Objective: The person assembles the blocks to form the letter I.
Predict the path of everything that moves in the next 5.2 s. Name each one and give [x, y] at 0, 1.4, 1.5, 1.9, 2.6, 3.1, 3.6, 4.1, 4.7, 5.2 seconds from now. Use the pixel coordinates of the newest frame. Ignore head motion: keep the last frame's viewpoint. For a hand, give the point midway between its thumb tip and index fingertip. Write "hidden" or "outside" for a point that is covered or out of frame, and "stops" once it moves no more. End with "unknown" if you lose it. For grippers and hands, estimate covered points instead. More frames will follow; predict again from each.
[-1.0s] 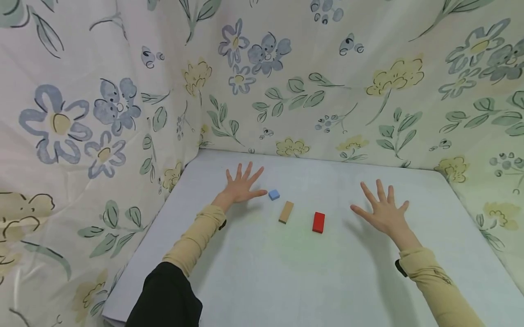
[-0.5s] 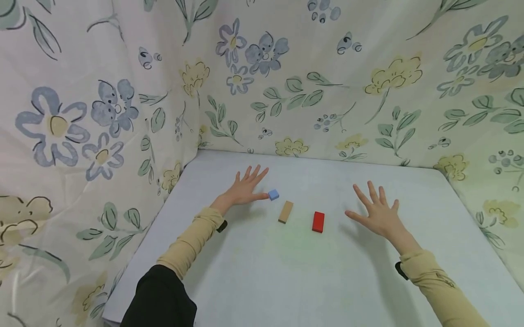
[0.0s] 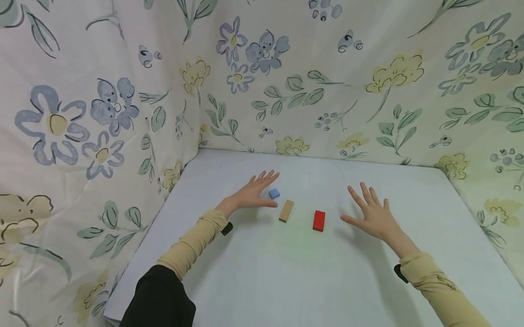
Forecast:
red rectangular block: [319, 221] [319, 221] [319, 221] [319, 221] [319, 221] [319, 221] [319, 220] [320, 218] [320, 212] [320, 208]
left hand: [278, 189] [287, 208] [287, 209] [287, 209] stops
right hand: [347, 203] [327, 211] [326, 211] [324, 215] [321, 221] [322, 222] [322, 222] [323, 220] [323, 214] [324, 210]

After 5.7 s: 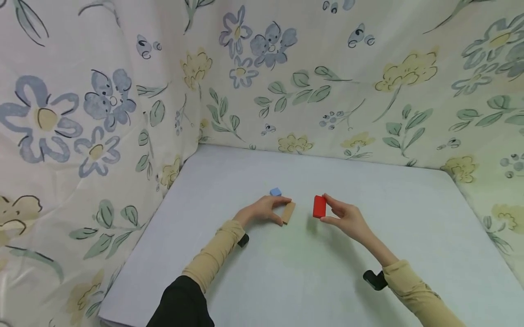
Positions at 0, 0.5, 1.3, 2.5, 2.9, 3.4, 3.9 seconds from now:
red rectangular block: [319, 207] [316, 207] [314, 212] [311, 219] [309, 222] stops
right hand: [323, 208] [319, 208] [317, 213] [313, 221] [312, 224] stops

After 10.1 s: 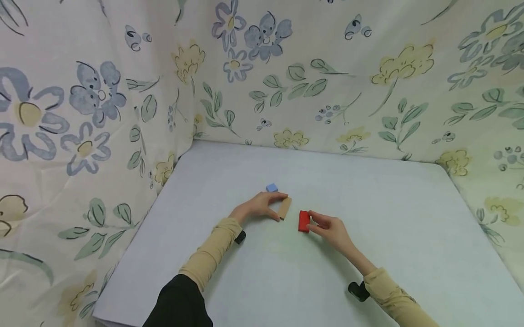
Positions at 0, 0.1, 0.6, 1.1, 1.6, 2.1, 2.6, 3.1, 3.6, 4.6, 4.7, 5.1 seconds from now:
long natural wood block: [284, 208] [284, 208] [284, 208] [284, 208] [284, 208] [284, 208] [285, 208] [285, 209] [284, 209] [282, 200] [281, 199] [282, 193]

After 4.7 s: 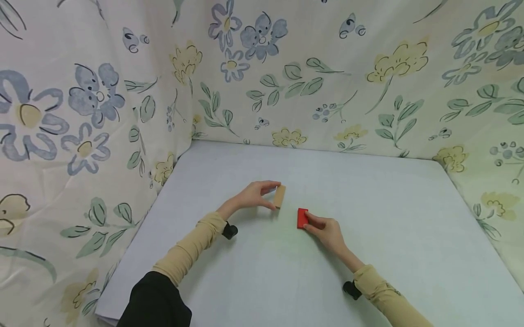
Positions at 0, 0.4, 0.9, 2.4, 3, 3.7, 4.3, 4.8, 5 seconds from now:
long natural wood block: [279, 197] [280, 191] [284, 184] [304, 178] [305, 179] [307, 184] [306, 186] stops
left hand: [278, 197] [279, 191] [283, 183] [303, 179] [304, 180] [307, 184] [306, 186] stops

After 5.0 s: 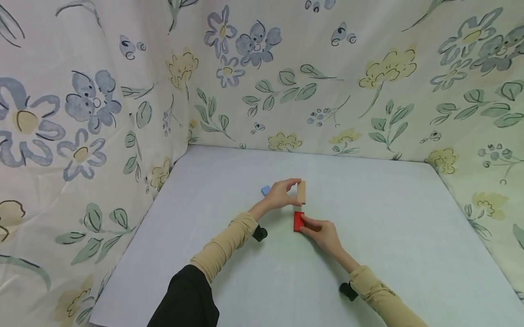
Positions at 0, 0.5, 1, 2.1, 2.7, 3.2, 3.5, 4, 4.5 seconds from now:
long natural wood block: [301, 192] [302, 194] [302, 196] [300, 200] stops
left hand: [302, 192] [302, 194] [302, 196] [301, 199] [301, 201] stops

